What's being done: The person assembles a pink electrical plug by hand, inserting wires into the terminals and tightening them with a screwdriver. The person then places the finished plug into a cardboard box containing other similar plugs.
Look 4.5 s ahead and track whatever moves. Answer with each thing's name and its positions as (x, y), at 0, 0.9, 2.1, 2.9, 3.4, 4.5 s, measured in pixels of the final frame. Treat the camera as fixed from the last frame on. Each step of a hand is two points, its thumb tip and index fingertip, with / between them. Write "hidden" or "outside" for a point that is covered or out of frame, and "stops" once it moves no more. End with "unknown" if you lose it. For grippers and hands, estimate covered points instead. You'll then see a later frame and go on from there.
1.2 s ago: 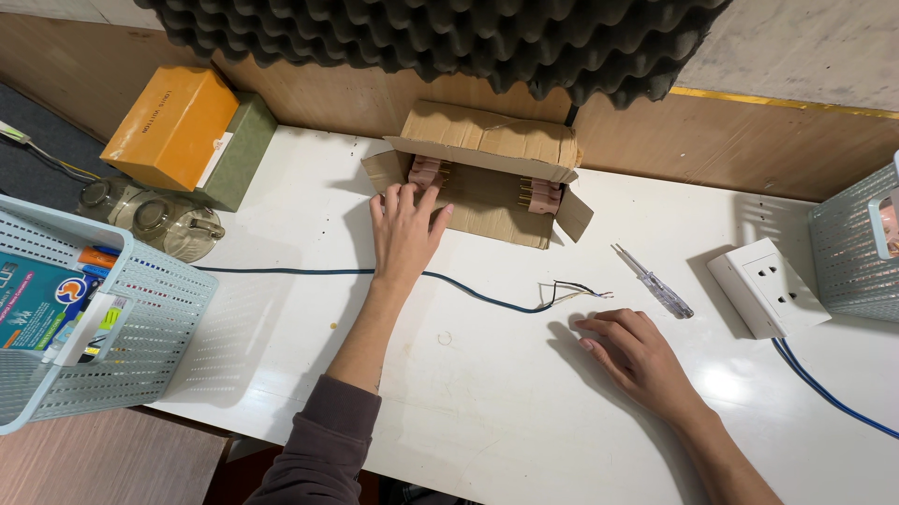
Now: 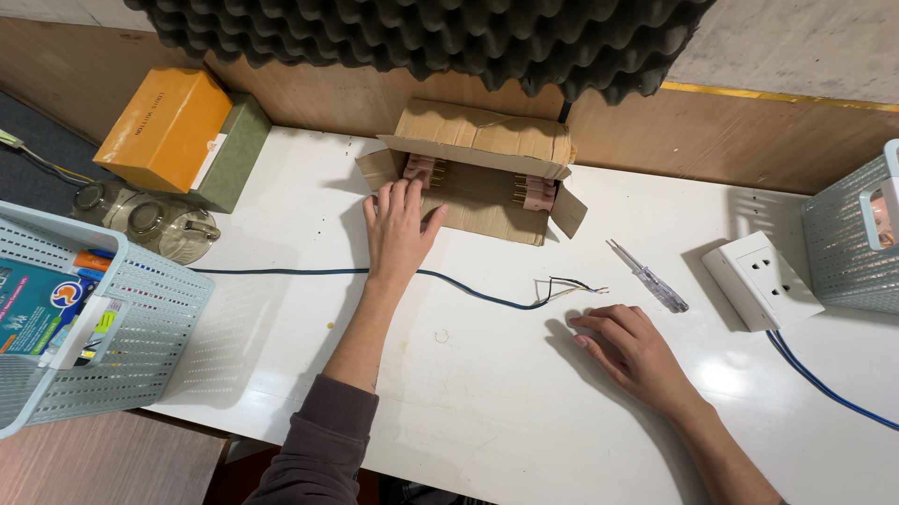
left hand: (443, 206)/(418, 186) (444, 209)/(422, 185) (466, 181)/(437, 159) (467, 174)/(436, 161) (428, 191)/(403, 177) (516, 147)/(516, 153)

